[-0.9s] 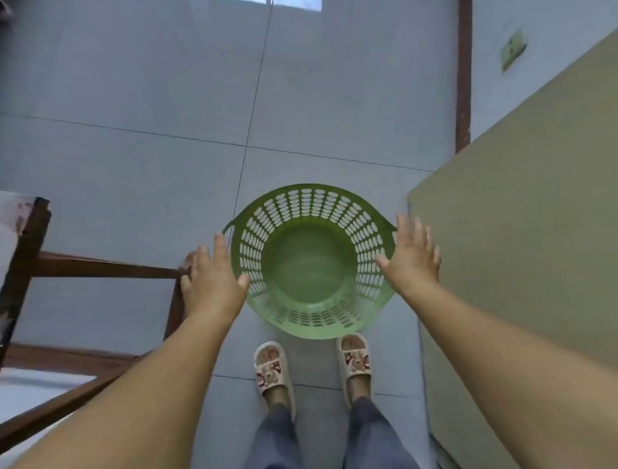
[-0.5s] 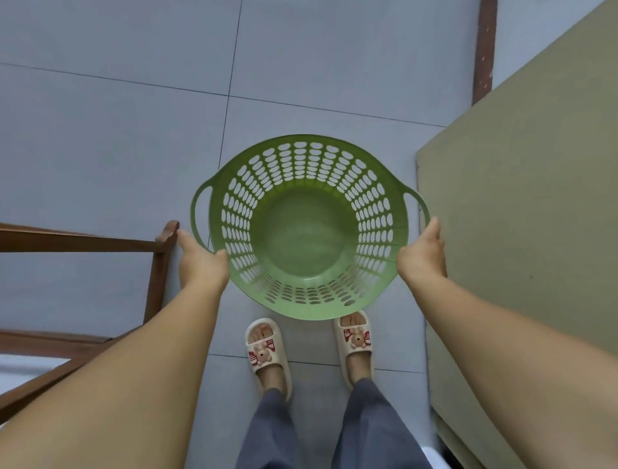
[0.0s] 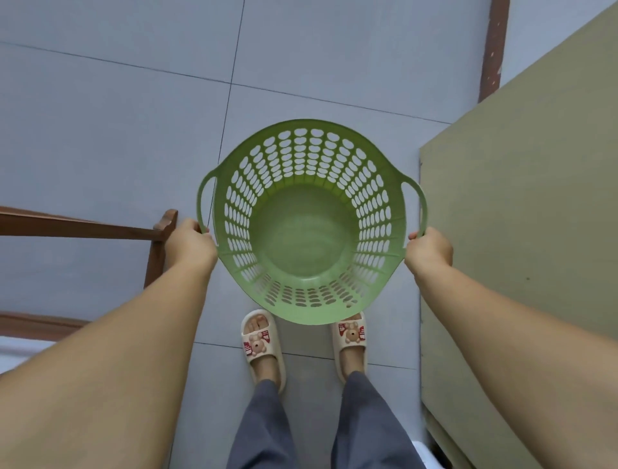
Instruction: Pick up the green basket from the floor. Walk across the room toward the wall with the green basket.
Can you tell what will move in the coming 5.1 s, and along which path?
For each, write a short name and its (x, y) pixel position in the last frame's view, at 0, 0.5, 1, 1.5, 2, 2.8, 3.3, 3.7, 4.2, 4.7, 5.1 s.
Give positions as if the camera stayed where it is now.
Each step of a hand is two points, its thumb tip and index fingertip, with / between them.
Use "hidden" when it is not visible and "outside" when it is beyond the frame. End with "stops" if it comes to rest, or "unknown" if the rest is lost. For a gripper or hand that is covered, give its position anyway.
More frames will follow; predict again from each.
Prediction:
green plastic laundry basket: (308, 224) (342, 154) hidden hidden hidden hidden hidden hidden hidden hidden outside
left hand: (199, 236)/(208, 236) (21, 118)/(69, 136) unknown
right hand: (425, 244)/(413, 239) (597, 92)/(546, 110) unknown

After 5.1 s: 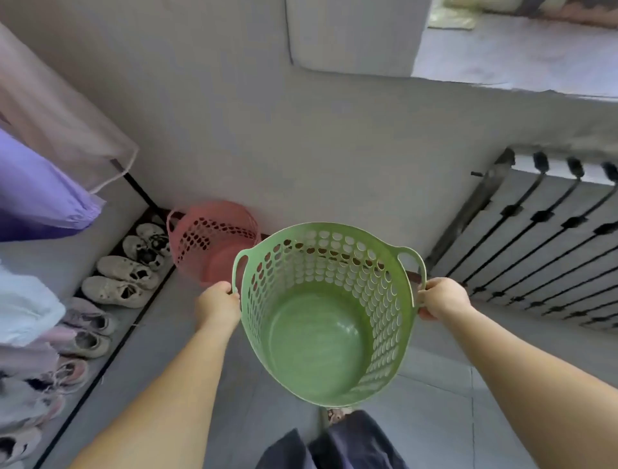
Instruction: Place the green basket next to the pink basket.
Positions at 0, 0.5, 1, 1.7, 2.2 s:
green plastic laundry basket: (323, 315) (306, 261) (307, 258) (305, 262) (303, 262)
left hand: (226, 295)/(235, 300) (242, 249)/(245, 254) (257, 253)/(260, 256) (255, 256)/(256, 257) (253, 255)/(253, 257)
right hand: (422, 300)/(413, 300) (375, 268)/(369, 266) (359, 274)/(353, 272) (355, 279)/(354, 280) (354, 282)/(354, 282)

